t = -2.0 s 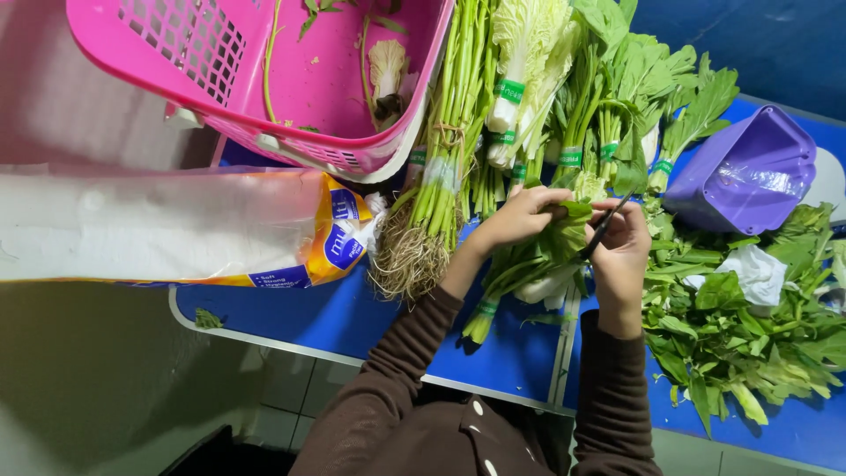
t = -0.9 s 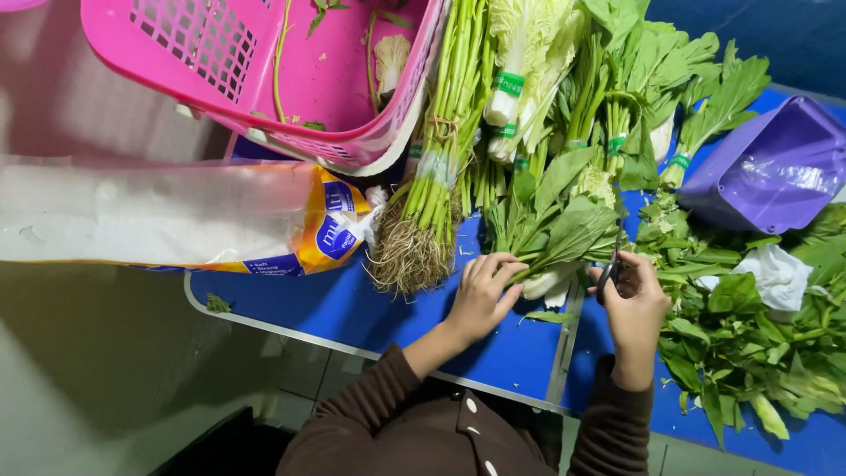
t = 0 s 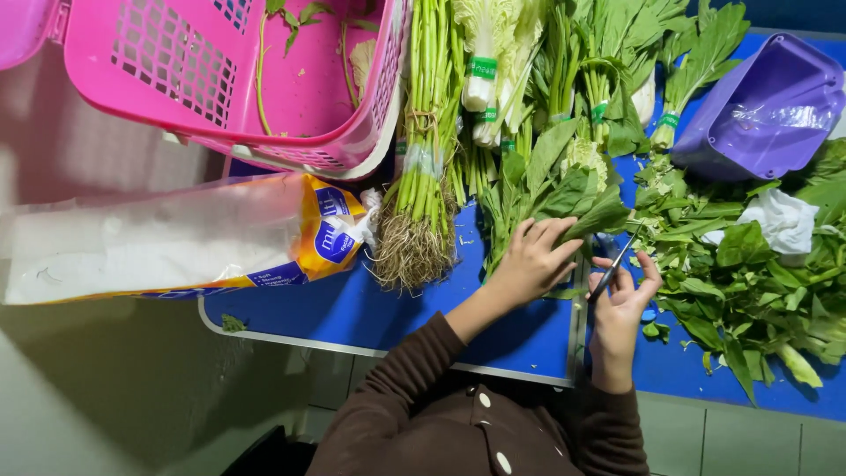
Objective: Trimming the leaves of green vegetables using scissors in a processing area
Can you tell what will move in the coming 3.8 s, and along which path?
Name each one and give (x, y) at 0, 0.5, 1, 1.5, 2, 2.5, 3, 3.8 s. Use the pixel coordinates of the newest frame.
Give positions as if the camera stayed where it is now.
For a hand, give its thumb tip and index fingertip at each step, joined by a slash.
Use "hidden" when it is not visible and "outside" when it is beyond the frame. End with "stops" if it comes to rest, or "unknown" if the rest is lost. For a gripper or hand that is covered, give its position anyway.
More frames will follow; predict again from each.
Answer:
black-handled scissors: (612, 268) (609, 263) (639, 246) (637, 257) (640, 262) (584, 253) (582, 255) (623, 250)
bunch of leafy greens with green tape: (545, 227) (540, 217) (542, 223) (539, 221) (539, 221) (516, 223) (517, 223) (529, 228)
left hand: (574, 263)/(579, 242) (569, 272)/(571, 252) (566, 272)/(572, 265) (548, 247)/(557, 223) (548, 243)/(553, 222) (502, 196)/(501, 188) (514, 205)/(509, 195) (540, 232)/(550, 216)
right hand: (592, 272)/(640, 255) (590, 276)/(642, 252) (612, 238)/(650, 238) (616, 257)/(653, 247) (622, 249)/(661, 248) (564, 254)/(595, 237) (567, 254)/(599, 240) (593, 241)/(622, 235)

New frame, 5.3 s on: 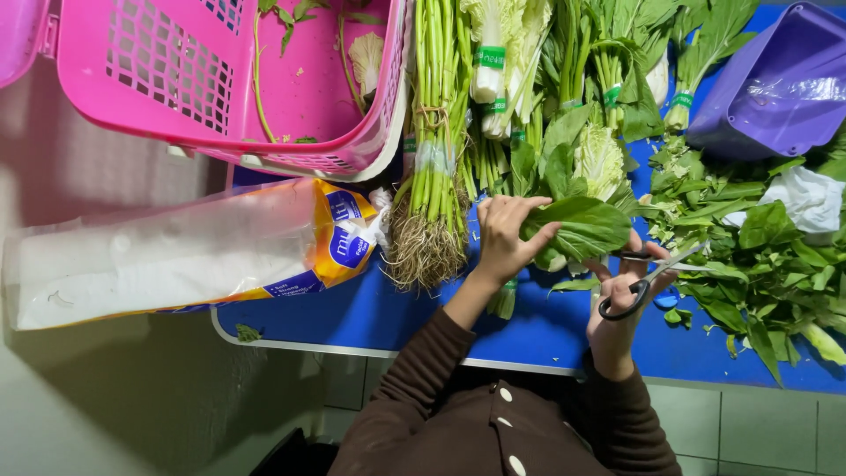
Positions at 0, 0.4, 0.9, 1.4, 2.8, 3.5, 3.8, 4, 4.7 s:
black-handled scissors: (644, 278) (565, 271) (553, 266) (553, 264) (567, 253) (574, 245) (582, 251) (569, 252) (610, 233)
left hand: (557, 225)/(548, 201) (530, 207)/(512, 202) (518, 203)/(507, 199) (526, 207)/(512, 200) (539, 220)/(527, 205) (540, 221)/(528, 207) (539, 222)/(527, 206) (537, 219)/(526, 205) (545, 230)/(535, 212)
right hand: (620, 282)/(652, 250) (547, 284)/(556, 254) (546, 277)/(543, 247) (542, 270)/(546, 243) (560, 255)/(559, 236) (555, 262)/(566, 238) (580, 263)/(577, 236) (563, 264)/(559, 241) (625, 238)/(596, 214)

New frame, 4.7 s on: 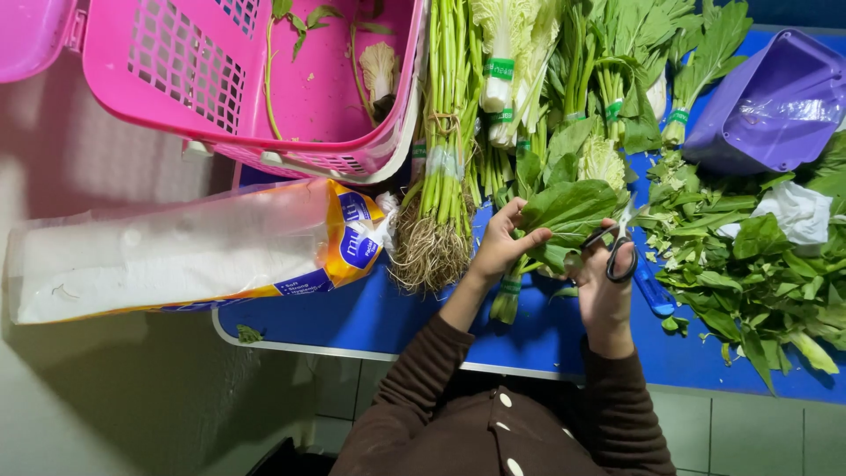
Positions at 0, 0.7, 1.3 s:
black-handled scissors: (617, 235) (659, 285) (626, 280)
left hand: (554, 232)/(543, 215) (560, 254)/(554, 235) (553, 247)/(548, 233)
right hand: (633, 239)/(603, 218) (652, 295)/(652, 258) (617, 292)/(614, 258)

